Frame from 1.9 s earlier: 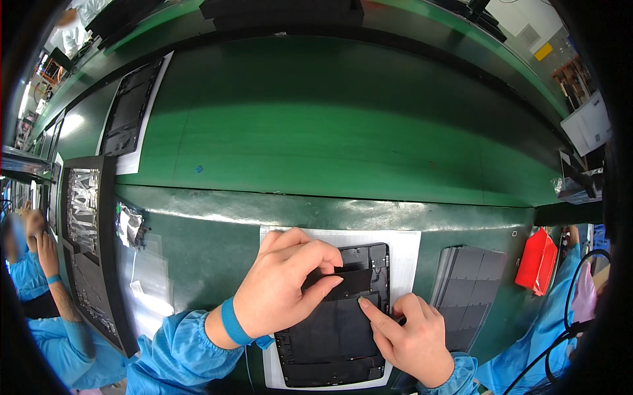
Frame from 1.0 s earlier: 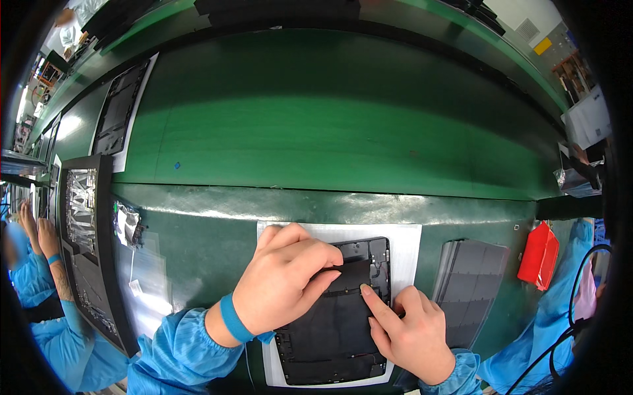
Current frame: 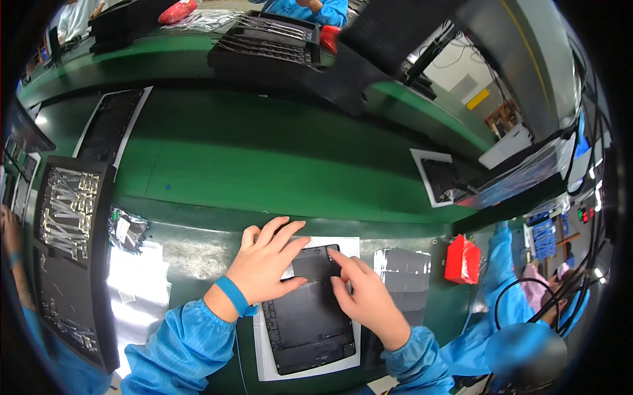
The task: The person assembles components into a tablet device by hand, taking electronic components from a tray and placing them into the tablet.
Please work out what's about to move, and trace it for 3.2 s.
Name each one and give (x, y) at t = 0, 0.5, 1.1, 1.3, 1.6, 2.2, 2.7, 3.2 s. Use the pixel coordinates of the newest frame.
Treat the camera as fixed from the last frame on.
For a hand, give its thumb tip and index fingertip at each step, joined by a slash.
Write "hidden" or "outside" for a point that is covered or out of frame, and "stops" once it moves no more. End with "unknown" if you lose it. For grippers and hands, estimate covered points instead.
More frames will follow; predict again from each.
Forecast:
white foam sheet: (349, 248) (349, 248) (349, 248) (349, 248) (349, 248) (349, 248) (349, 248) (357, 261)
black pressing tool with pale padded tip: hidden (353, 282) (317, 260) (289, 276) (352, 282) (369, 313) (367, 317) (373, 321)
left hand: (304, 280)/(309, 241) (314, 277)/(317, 239) (286, 241)/(304, 223) (278, 240)/(291, 225) (291, 253)/(299, 237) (302, 278)/(310, 238) (305, 289)/(311, 235) (295, 260)/(291, 248)
right hand: (331, 288)/(331, 257) (353, 281)/(353, 276) (309, 273)/(315, 263) (288, 284)/(292, 273) (360, 300)/(360, 283) (373, 320)/(372, 300) (370, 323)/(367, 304) (377, 314)/(372, 308)

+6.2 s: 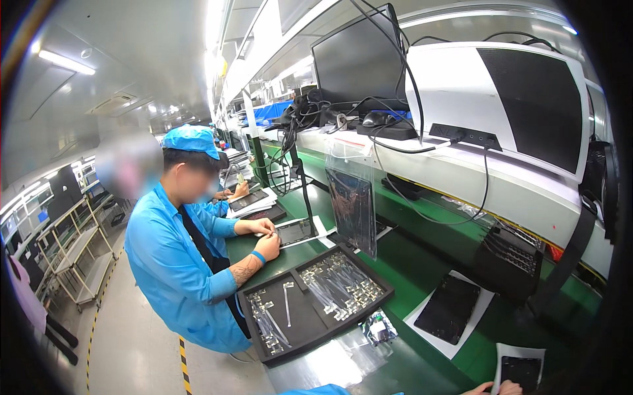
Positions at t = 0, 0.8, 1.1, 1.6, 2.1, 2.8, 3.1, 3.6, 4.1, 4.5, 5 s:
black tablet housing: (520, 374) outside outside outside outside outside stops
white foam sheet: (516, 351) outside outside outside outside outside stops
left hand: outside/(489, 393) (437, 375)/(449, 370) (435, 382)/(448, 383) (445, 391)/(458, 393) outside unknown

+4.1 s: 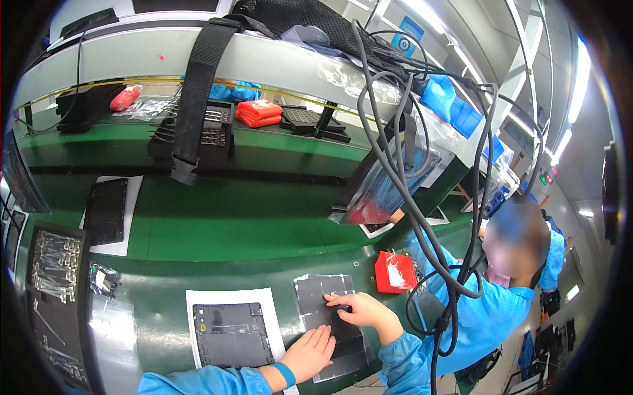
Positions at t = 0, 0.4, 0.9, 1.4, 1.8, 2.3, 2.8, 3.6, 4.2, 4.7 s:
black adhesive film strip: hidden hidden (266, 369) (223, 318) (233, 302) (231, 310) (238, 314) stops
black pressing tool with pale padded tip: (346, 309) (348, 310) (304, 370) (282, 355) (275, 353) (274, 352) hidden hidden hidden hidden
left hand: (329, 360)/(330, 339) (336, 371)/(337, 363) (281, 378)/(265, 370) (224, 321)/(214, 311) (232, 304)/(226, 295) (239, 311)/(234, 304) (241, 320)/(239, 313) (240, 324)/(238, 317) unknown
right hand: (340, 313)/(330, 305) (341, 315)/(329, 308) (286, 374)/(284, 370) (267, 348)/(264, 334) (266, 348)/(258, 329) (268, 348)/(270, 323) (272, 356)/(260, 340) stops

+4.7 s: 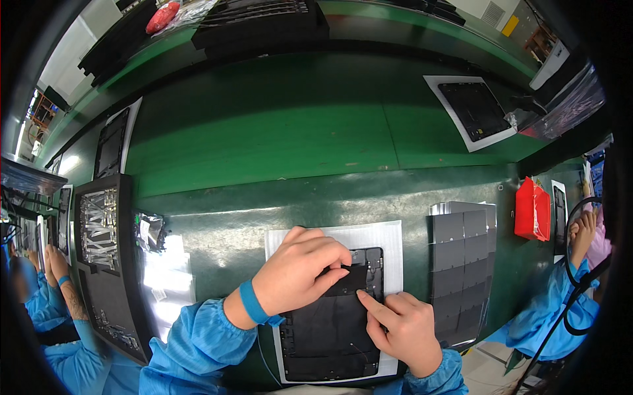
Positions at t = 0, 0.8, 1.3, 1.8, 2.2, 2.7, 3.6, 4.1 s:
black tablet housing: (331, 318) (331, 318) (331, 318) (331, 318) (331, 318) (331, 318) (354, 257) (248, 110)
white foam sheet: (394, 249) (394, 249) (394, 249) (394, 249) (394, 249) (394, 249) (426, 144) (273, 72)
black pressing tool with pale padded tip: hidden hidden hidden (421, 303) (362, 251) (376, 254) (330, 134) (310, 90)
left hand: (343, 273)/(342, 267) (334, 276)/(354, 269) (339, 281)/(356, 239) (353, 276)/(368, 229) (343, 238)/(353, 206) (323, 223)/(326, 217) (274, 190)/(264, 176) (323, 212)/(320, 198)
right hand: (373, 315)/(361, 293) (370, 311)/(361, 286) (376, 299)/(375, 262) (418, 296)/(416, 290) (354, 260)/(364, 262) (360, 266)/(373, 257) (425, 247)/(425, 237) (290, 96)/(312, 78)

